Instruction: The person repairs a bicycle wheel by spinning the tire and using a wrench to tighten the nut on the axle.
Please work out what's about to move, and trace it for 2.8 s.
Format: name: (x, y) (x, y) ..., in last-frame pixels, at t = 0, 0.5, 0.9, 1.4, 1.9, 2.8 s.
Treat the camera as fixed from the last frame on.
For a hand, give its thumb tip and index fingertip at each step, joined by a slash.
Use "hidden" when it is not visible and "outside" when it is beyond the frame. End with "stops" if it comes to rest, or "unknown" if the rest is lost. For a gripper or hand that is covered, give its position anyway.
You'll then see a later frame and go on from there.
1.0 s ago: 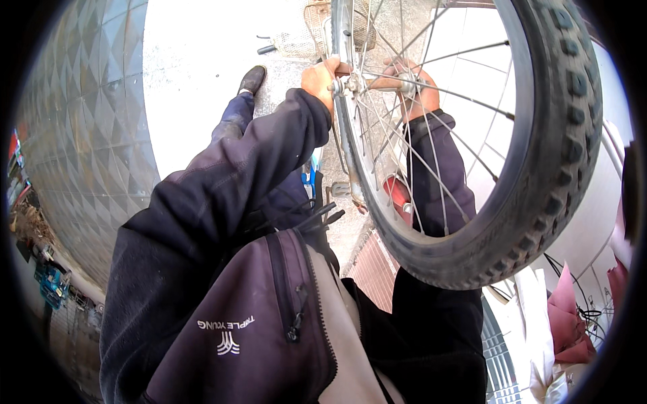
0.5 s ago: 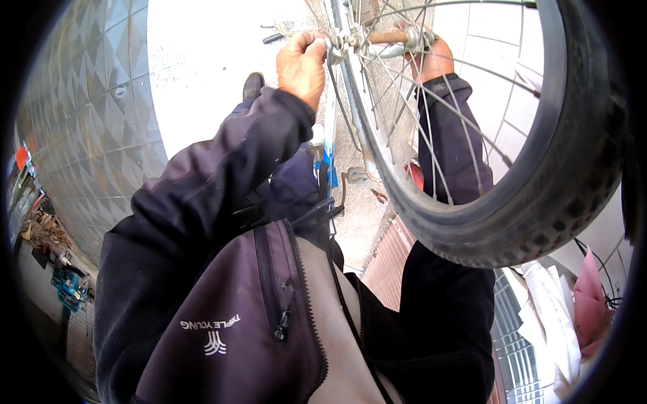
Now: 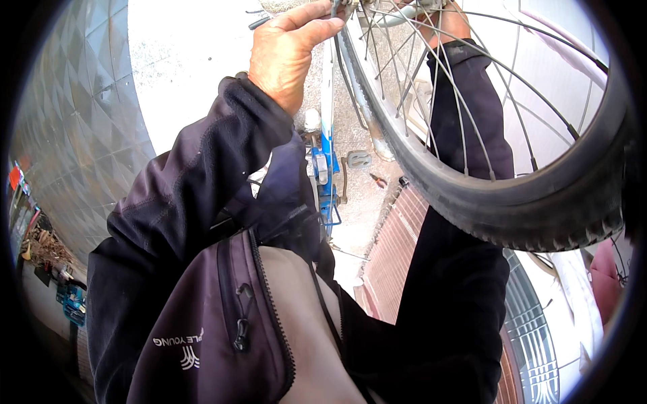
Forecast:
bicycle wheel with black tire: (465, 76) (470, 58) (467, 55) (473, 55) (475, 55) (468, 50)
left hand: (329, 15)/(333, 4) (334, 26)/(339, 8) (342, 31)/(328, 3) (350, 44)/(339, 8) (335, 29)/(342, 16) (328, 26)/outside

